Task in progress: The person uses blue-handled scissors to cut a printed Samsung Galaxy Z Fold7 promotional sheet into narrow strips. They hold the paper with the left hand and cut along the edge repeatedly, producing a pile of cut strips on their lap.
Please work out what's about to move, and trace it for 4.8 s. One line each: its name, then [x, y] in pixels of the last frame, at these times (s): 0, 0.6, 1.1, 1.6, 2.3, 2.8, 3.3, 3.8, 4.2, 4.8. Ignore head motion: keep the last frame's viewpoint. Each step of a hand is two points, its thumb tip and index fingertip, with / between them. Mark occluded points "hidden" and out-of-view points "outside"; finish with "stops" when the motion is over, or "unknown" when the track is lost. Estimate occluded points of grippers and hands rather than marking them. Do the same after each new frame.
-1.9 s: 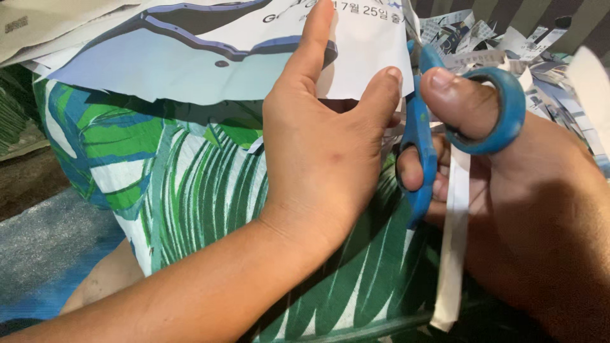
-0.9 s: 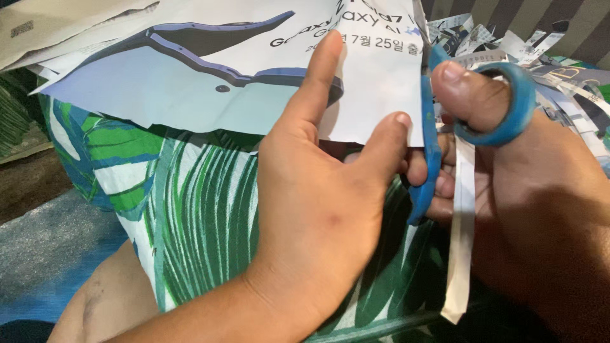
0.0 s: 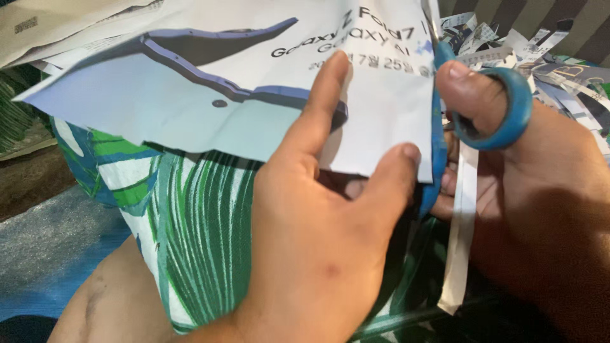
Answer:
blue-handled scissors: [446, 91] [442, 84] [452, 70] [444, 71] [456, 50] [454, 43] [447, 30] [470, 16] [473, 7] [487, 6]
Samsung Galaxy promotional sheet: [267, 71] [266, 76] [271, 88] [271, 90] [275, 82] [278, 78] [278, 75] [288, 69] [294, 72] [300, 69]
long folded white paper strip: [464, 200] [474, 198] [466, 185] [474, 192] [471, 159] [466, 159] [460, 142] [472, 129] [481, 116] [492, 119]
left hand: [405, 157]/[337, 69] [406, 174]/[341, 72] [417, 203]/[357, 96] [409, 201]/[349, 96] [426, 213]/[371, 100] [420, 205]/[370, 103] [425, 210]/[376, 101] [432, 220]/[388, 105] [425, 215]/[386, 105] [428, 218]/[394, 110]
right hand: [464, 76]/[417, 108] [430, 73]/[422, 113] [461, 64]/[453, 116] [440, 75]/[432, 122] [452, 40]/[442, 95] [451, 45]/[441, 78] [440, 33]/[434, 79] [476, 34]/[433, 59] [475, 2]/[438, 37] [490, 2]/[475, 39]

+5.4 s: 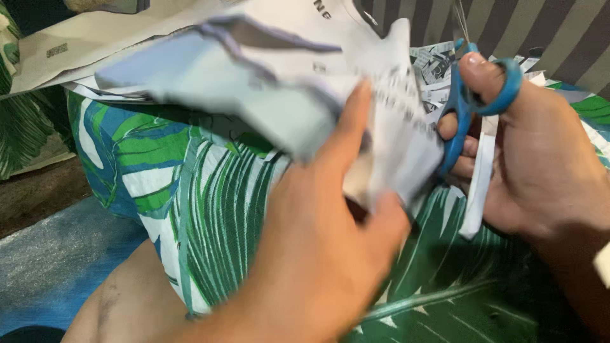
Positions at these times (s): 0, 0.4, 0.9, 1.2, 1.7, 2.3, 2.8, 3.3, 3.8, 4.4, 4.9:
blue-handled scissors: [467, 71] [464, 84] [436, 121] [436, 123] [436, 127] [440, 128] [437, 132] [452, 128] stops
Samsung Galaxy promotional sheet: [295, 81] [320, 31] [226, 28] [234, 36] [228, 42] [243, 43] [242, 45] [286, 50] [278, 50] [291, 60] [288, 63]
long folded white paper strip: [482, 167] [477, 179] [444, 230] [436, 239] [434, 249] [444, 255] [455, 261] [457, 244] [460, 252] [461, 241] [467, 243]
left hand: [386, 205]/[356, 90] [282, 65]/[327, 26] [322, 35]/[319, 20] [359, 18]/[345, 1] [379, 6]/[371, 18] [389, 21]/[370, 14] [380, 27]/[367, 17] [409, 76]/[377, 10] [405, 70]/outside [406, 102]/[346, 28] [401, 104]/[345, 27]
right hand: [471, 56]/[462, 100] [483, 69]/[459, 103] [454, 100]/[426, 138] [442, 119]/[429, 178] [435, 121]/[424, 159] [436, 125]/[427, 170] [426, 130]/[422, 145] [475, 114]/[444, 154] [439, 123]/[420, 139] [471, 110]/[439, 153] [454, 111]/[431, 138]

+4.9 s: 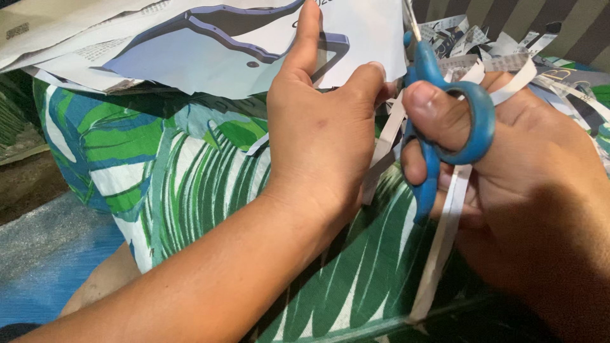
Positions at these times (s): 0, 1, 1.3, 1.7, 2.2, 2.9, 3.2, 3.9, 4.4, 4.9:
blue-handled scissors: [427, 93] [428, 92] [427, 90] [428, 90] [432, 87] [419, 87] [424, 83] [428, 84] [433, 82] [429, 85]
Samsung Galaxy promotional sheet: [262, 40] [278, 28] [251, 38] [258, 47] [265, 65] [254, 73] [252, 82] [257, 89] [264, 100] [264, 109]
long folded white paper strip: [450, 212] [441, 203] [441, 204] [444, 209] [439, 200] [432, 200] [431, 192] [445, 193] [442, 179] [456, 179]
left hand: [378, 76]/[319, 0] [352, 97]/[352, 2] [353, 108]/[304, 11] [362, 106]/[301, 13] [371, 147]/[311, 54] [364, 156]/[298, 56] [369, 185]/[318, 72] [373, 194]/[315, 81] [379, 227]/[338, 107] [367, 219]/[326, 101]
right hand: [430, 78]/[412, 109] [442, 75]/[423, 127] [444, 84]/[432, 125] [423, 91]/[408, 119] [454, 75]/[416, 102] [409, 80]/[404, 116] [437, 64]/[413, 96] [429, 81]/[422, 110] [442, 64]/[415, 98] [425, 82]/[425, 134]

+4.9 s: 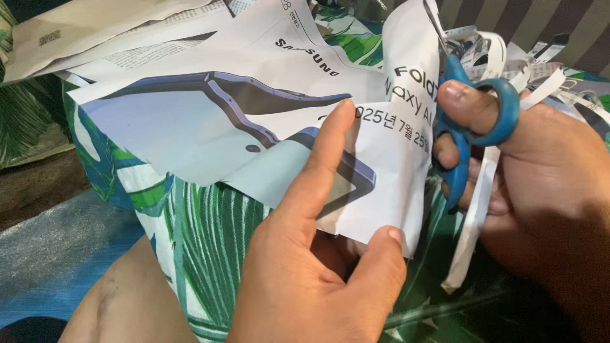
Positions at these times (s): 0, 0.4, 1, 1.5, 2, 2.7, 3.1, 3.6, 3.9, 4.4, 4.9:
blue-handled scissors: [456, 95] [467, 85] [470, 86] [495, 68] [486, 84] [451, 104] [444, 114] [422, 122] [429, 123] stops
Samsung Galaxy promotional sheet: [286, 114] [287, 109] [290, 109] [301, 108] [307, 113] [352, 50] [267, 24] [206, 33] [226, 40] stops
long folded white paper strip: [479, 195] [478, 193] [504, 184] [497, 181] [512, 178] [480, 201] [484, 216] [451, 247] [456, 254] [456, 259] [458, 260]
left hand: [390, 236]/[351, 108] [370, 265]/[397, 113] [363, 263]/[404, 121] [359, 283]/[442, 137] [358, 286]/[446, 153] [318, 110]/[366, 118] [289, 79]/[266, 32] [342, 8]/outside [363, 25]/[354, 20] [373, 31]/[363, 12] [364, 35]/outside
right hand: [452, 92]/[448, 146] [471, 76]/[423, 120] [468, 87]/[470, 135] [498, 49]/[422, 87] [487, 69]/[471, 127] [469, 84]/[452, 118] [454, 90]/[449, 145] [430, 120]/[417, 183] [439, 119]/[425, 165] [438, 121]/[431, 171] [430, 123]/[426, 196]

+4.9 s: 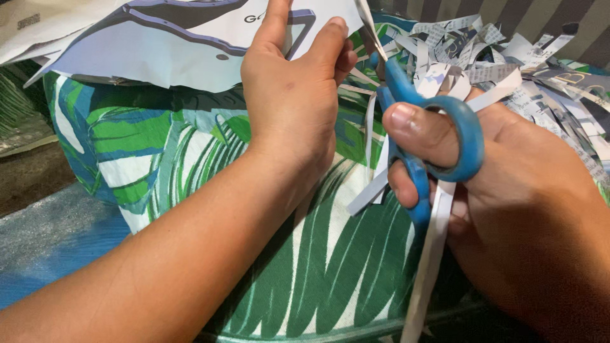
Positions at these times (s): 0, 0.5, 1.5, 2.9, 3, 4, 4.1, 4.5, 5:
blue-handled scissors: [405, 110] [411, 108] [401, 117] [410, 128] [411, 129] [427, 108] [427, 108] [425, 109] [438, 97]
Samsung Galaxy promotional sheet: [214, 33] [217, 34] [239, 33] [227, 48] [227, 49] [243, 53] [243, 53] [237, 53] [255, 58]
long folded white paper strip: [434, 236] [447, 237] [432, 230] [452, 234] [453, 236] [457, 225] [460, 225] [463, 226] [463, 214]
left hand: [344, 23]/outside [357, 32]/outside [361, 58]/[309, 7] [363, 69]/[305, 10] [360, 69]/[304, 11] [383, 92]/[319, 15] [380, 93]/[319, 17] [375, 95]/[311, 19] [395, 121]/[346, 36]
right hand: [405, 105]/[406, 177] [429, 109]/[413, 161] [399, 117]/[397, 150] [409, 132]/[412, 141] [407, 133]/[414, 141] [428, 118]/[432, 179] [428, 122]/[432, 188] [422, 120]/[430, 132] [458, 111]/[440, 171]

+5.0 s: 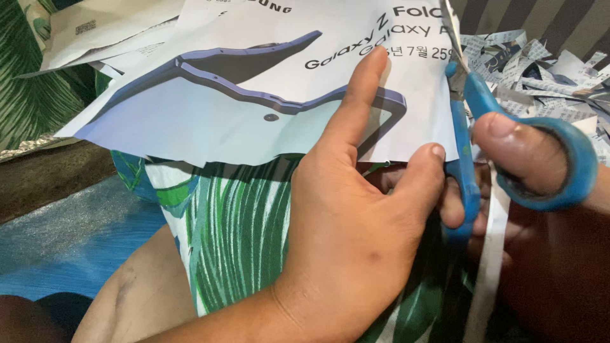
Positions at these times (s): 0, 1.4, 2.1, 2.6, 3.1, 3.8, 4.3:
blue-handled scissors: [472, 119] [474, 110] [500, 105] [491, 100] [486, 106] [510, 99] [506, 101]
Samsung Galaxy promotional sheet: [286, 76] [288, 98] [301, 104] [299, 114] [303, 110] [312, 114] [311, 114]
long folded white paper strip: [493, 246] [497, 234] [503, 227] [505, 226] [506, 227] [521, 222] [517, 226]
left hand: [431, 151]/[381, 55] [429, 190]/[386, 81] [423, 227]/[404, 101] [423, 228]/[399, 105] [426, 222]/[399, 106] [424, 257]/[433, 114] [421, 255]/[435, 117]
right hand: [495, 136]/[469, 196] [476, 116]/[468, 192] [514, 112]/[473, 157] [482, 105]/[459, 165] [485, 105]/[465, 170] [503, 98]/[475, 166] [494, 81]/[444, 137]

